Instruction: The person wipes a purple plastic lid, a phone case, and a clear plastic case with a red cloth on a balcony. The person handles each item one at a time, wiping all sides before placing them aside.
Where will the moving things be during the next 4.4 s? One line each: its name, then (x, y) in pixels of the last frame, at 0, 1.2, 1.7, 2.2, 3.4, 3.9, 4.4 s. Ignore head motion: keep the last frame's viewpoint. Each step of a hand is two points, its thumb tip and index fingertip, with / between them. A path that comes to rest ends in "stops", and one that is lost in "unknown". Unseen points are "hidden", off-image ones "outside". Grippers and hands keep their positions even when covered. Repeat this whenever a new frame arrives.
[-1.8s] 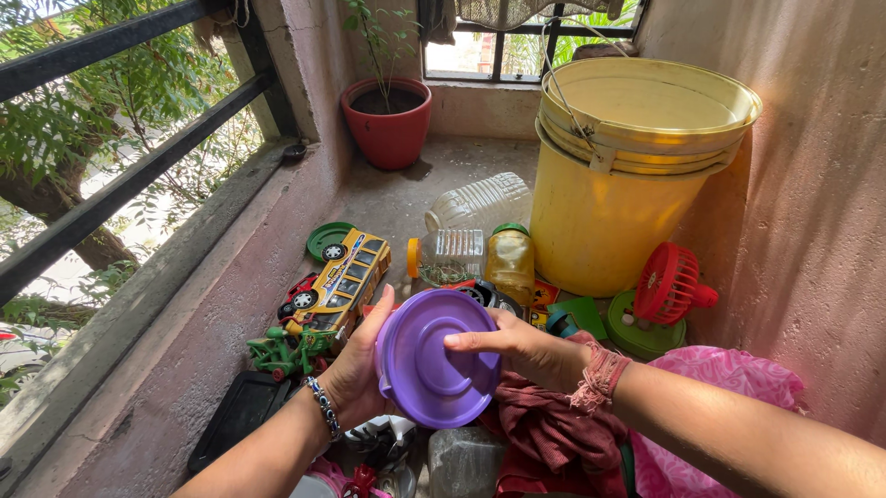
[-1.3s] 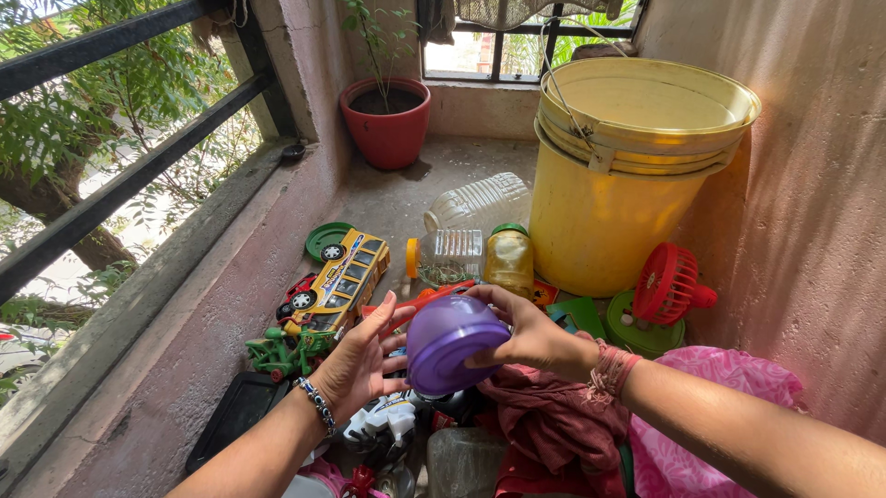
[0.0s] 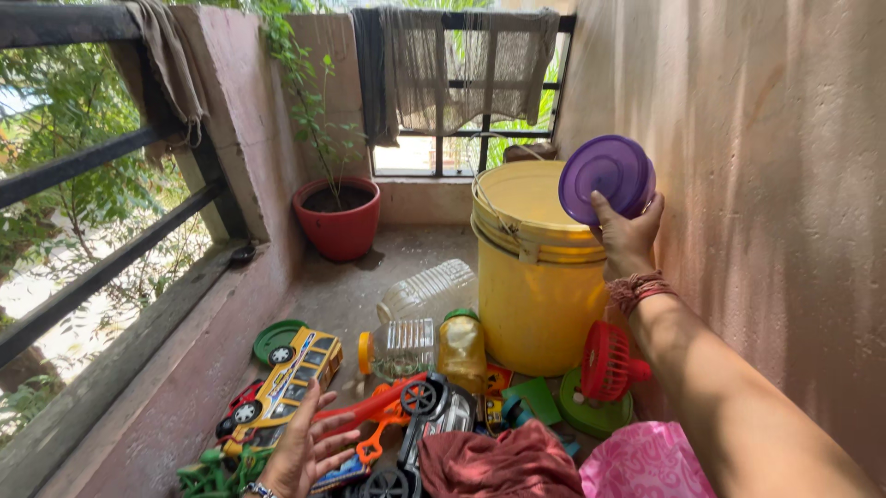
dark red cloth: (501, 466) (501, 466) (501, 466) (501, 466) (497, 488) (504, 492) (506, 490)
left hand: (311, 383)/(332, 398) (269, 353)/(303, 369) (296, 374)/(320, 394) (350, 429)/(352, 441) outside outside outside
right hand: (593, 195)/(639, 183) (534, 258)/(565, 231) (479, 364)/(468, 335) (446, 470)/(441, 423) outside outside outside

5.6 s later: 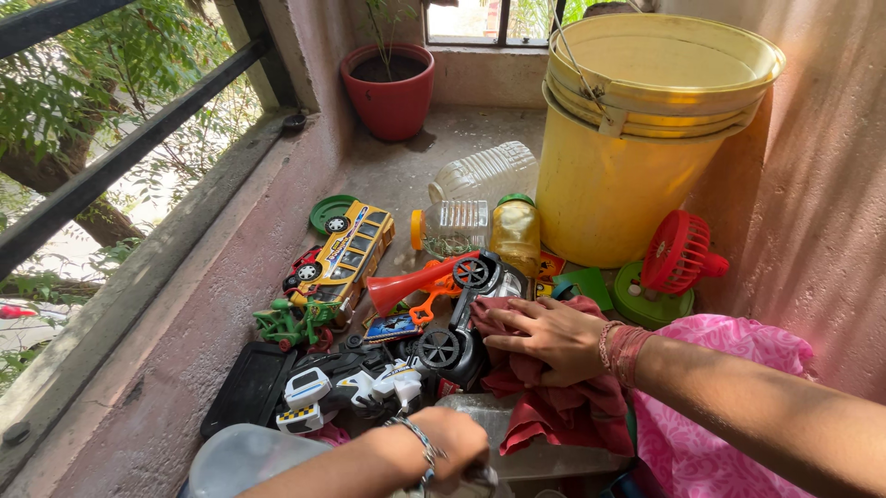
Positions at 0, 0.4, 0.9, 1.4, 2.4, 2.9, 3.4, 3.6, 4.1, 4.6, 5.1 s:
dark red cloth: (556, 391) (552, 387) (519, 343) (471, 284) (477, 304) (495, 337) (514, 329) (530, 307) (533, 314) (521, 330) (526, 339)
translucent phone case with ring: (468, 484) (401, 396) (398, 320) (412, 208) (405, 268) (407, 280) (407, 283) (418, 284) (423, 279) (410, 269) (414, 272)
left hand: (445, 479)/(464, 470) (401, 357)/(399, 348) (367, 278)/(369, 280) (409, 173)/(432, 172) (398, 202)/(446, 214) (397, 198)/(450, 239) (398, 212)/(451, 256) (406, 208)/(459, 247) (413, 210)/(457, 248) (411, 195)/(466, 238) (418, 205)/(465, 253)
right hand: (537, 380)/(485, 339) (533, 372)/(492, 298) (501, 280)/(497, 229) (432, 201)/(438, 144) (420, 241)/(430, 191) (437, 296)/(410, 273) (447, 298)/(410, 272) (458, 273)/(423, 242) (485, 254)/(454, 221) (465, 285)/(437, 243) (477, 292)/(440, 260)

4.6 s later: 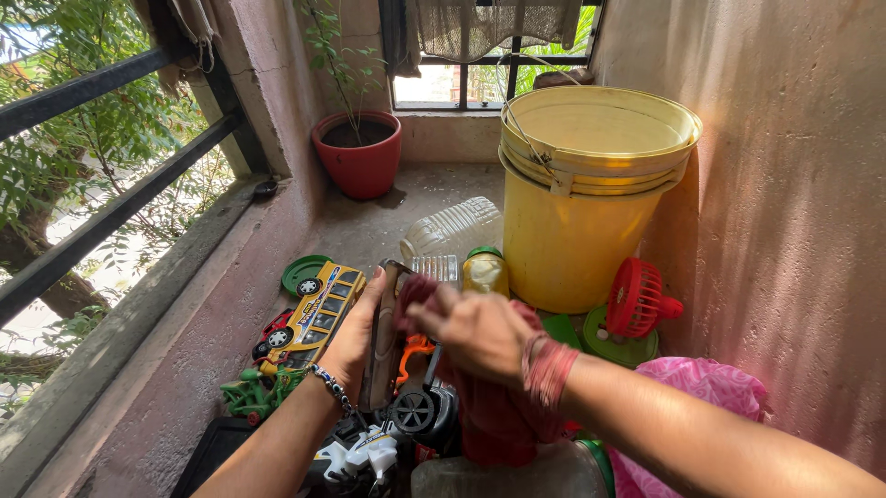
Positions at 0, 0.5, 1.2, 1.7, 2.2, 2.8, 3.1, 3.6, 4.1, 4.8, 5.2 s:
dark red cloth: (491, 401) (497, 409) (492, 371) (524, 369) (514, 383) (484, 389) (447, 379) (469, 388) (474, 403) (468, 413) (477, 413)
translucent phone case with ring: (385, 339) (388, 341) (385, 356) (413, 360) (405, 335) (415, 324) (417, 277) (398, 330) (385, 323) (383, 329) (390, 341)
left hand: (383, 268)/(438, 304) (390, 276)/(438, 318) (406, 317)/(399, 309) (431, 392)/(413, 314) (424, 369)/(383, 302) (378, 272)/(405, 270) (400, 258)/(419, 260) (374, 283)/(424, 279) (351, 274)/(405, 274) (350, 281)/(399, 282) (353, 291)/(397, 289)
right hand: (440, 351)/(410, 311) (451, 356)/(414, 327) (461, 292)/(450, 254) (483, 295)/(459, 264) (473, 299)/(454, 262) (446, 293)/(447, 255) (423, 259)/(419, 236) (415, 290)/(398, 243) (421, 324)/(389, 269) (418, 351)/(388, 294) (427, 340)/(400, 289)

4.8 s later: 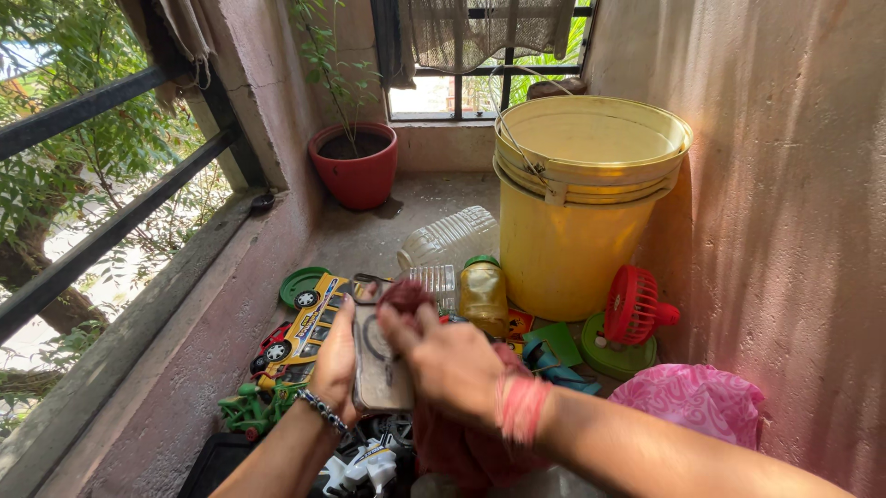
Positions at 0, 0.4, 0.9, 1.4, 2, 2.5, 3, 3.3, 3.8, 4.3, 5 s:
dark red cloth: (468, 429) (476, 429) (467, 438) (475, 435) (480, 434) (474, 446) (484, 436) (476, 454) (470, 437) (444, 436) (500, 404)
translucent phone case with ring: (381, 346) (388, 357) (370, 359) (368, 361) (378, 356) (368, 369) (352, 387) (358, 379) (367, 371) (348, 326) (401, 344)
left hand: (347, 298)/(396, 297) (350, 308)/(394, 305) (339, 311)/(380, 306) (350, 308)/(397, 322) (357, 303)/(401, 313) (360, 326)/(390, 339) (357, 350)/(370, 347) (360, 344)/(370, 340) (365, 336)/(375, 331) (323, 302)/(331, 295) (382, 359)/(384, 340)
right hand: (416, 367)/(385, 311) (425, 356)/(397, 305) (413, 360)/(387, 316) (416, 354)/(382, 313) (423, 365)/(387, 328) (418, 390)/(383, 353) (428, 381)/(394, 350) (425, 415)/(386, 402) (420, 361)/(393, 327) (408, 345)/(399, 316) (450, 316)/(446, 282)

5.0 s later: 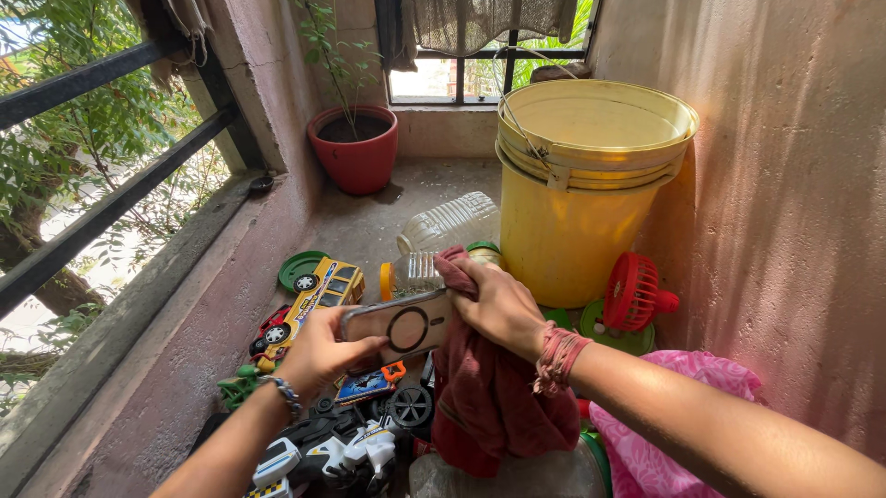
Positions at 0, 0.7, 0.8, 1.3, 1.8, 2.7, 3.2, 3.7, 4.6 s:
dark red cloth: (498, 387) (463, 409) (444, 417) (459, 421) (456, 386) (417, 393) (410, 392) (456, 383) (508, 379)
translucent phone case with ring: (400, 326) (425, 284) (420, 287) (407, 275) (369, 272) (390, 228) (323, 264) (340, 254) (340, 245)
left hand: (381, 341)/(382, 323) (396, 315)/(394, 312) (396, 321)/(397, 311) (386, 309)/(387, 304) (335, 246)/(366, 257) (297, 193)/(350, 209) (269, 228)/(304, 265) (266, 243)/(298, 263) (258, 236)/(292, 253)
right hand: (450, 299)/(446, 265) (419, 340)/(386, 293) (408, 346)/(366, 302) (411, 355)/(384, 294) (409, 298)/(381, 247) (371, 288)/(329, 232) (355, 310)/(341, 273) (414, 289)/(382, 242) (459, 284)/(425, 245)

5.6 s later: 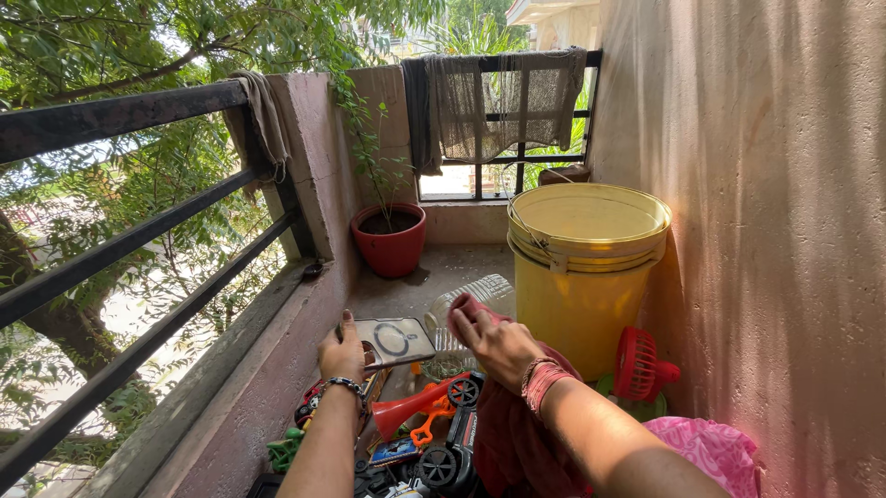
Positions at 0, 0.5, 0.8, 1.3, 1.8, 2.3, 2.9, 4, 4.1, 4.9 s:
dark red cloth: (519, 429) (487, 440) (523, 434) (486, 450) (470, 422) (439, 442) (455, 446) (454, 425) (441, 433) (443, 437)
translucent phone case with ring: (388, 342) (393, 339) (387, 358) (401, 440) (425, 346) (393, 323) (387, 370) (392, 365) (391, 342) (389, 340)
left hand: (347, 310)/(361, 330) (347, 312)/(366, 331) (340, 320)/(355, 346) (414, 366)/(398, 391) (410, 356)/(408, 358) (390, 343)/(390, 341) (372, 346)/(380, 356) (376, 337)/(381, 346) (369, 338)/(374, 348) (366, 334)/(370, 341)
right hand: (485, 343)/(459, 308) (440, 373)/(408, 343) (492, 355)/(479, 318) (421, 418)/(417, 408) (446, 336)/(440, 327) (402, 370)/(415, 320) (430, 376)/(411, 340) (436, 383)/(408, 353) (419, 404)/(386, 390) (418, 412)/(385, 396)

